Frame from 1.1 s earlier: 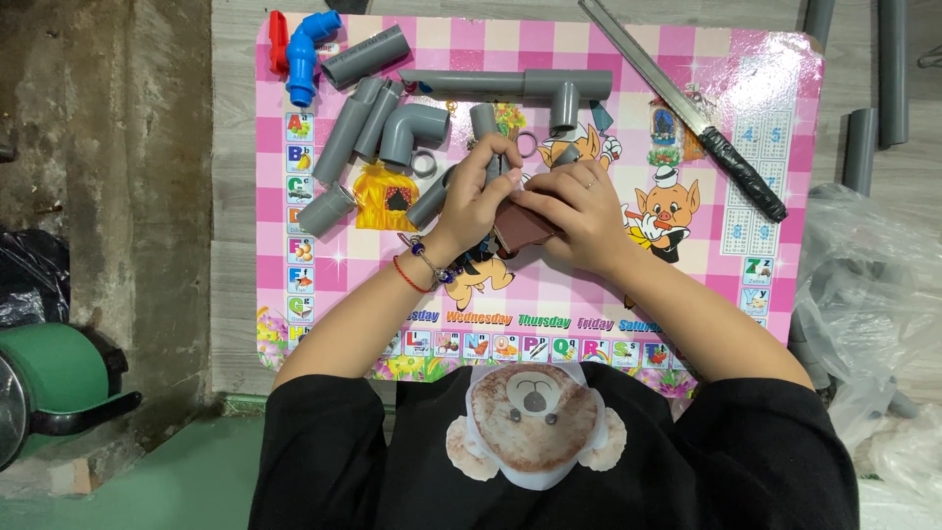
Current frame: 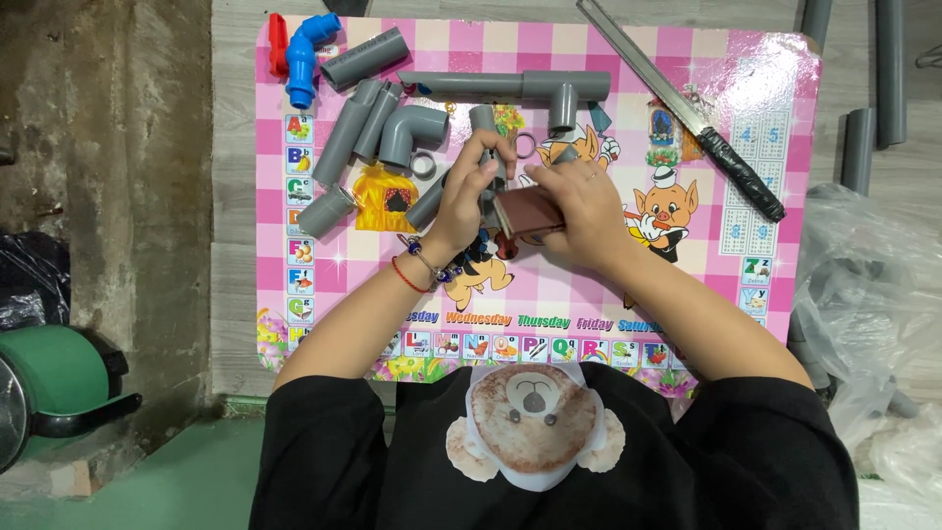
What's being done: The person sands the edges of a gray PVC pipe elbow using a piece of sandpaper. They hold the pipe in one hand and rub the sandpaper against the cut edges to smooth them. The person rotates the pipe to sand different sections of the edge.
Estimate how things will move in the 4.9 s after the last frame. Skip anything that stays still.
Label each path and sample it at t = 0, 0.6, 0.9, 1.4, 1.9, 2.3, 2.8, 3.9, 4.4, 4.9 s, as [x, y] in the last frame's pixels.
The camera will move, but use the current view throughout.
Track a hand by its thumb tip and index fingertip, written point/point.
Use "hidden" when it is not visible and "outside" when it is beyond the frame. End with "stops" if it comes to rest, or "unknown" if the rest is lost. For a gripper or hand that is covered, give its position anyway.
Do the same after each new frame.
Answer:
brown folded sandpaper: [527, 213] [519, 217] [514, 226] [512, 214] [506, 216] [511, 209] [503, 223] [507, 217] [502, 220] [509, 214]
left hand: [490, 157]/[512, 157] [488, 158]/[511, 158] [487, 159]/[511, 158] [487, 157]/[511, 157] [479, 159]/[510, 158] [469, 164]/[510, 161] [478, 166]/[515, 169] [485, 169]/[517, 170] [480, 165]/[515, 169] [478, 166]/[513, 170]
right hand: [544, 213]/[522, 172] [515, 247]/[521, 184] [511, 255]/[516, 195] [507, 243]/[509, 200] [509, 235]/[507, 204] [510, 225]/[509, 200] [506, 235]/[503, 211] [508, 238]/[510, 205] stops

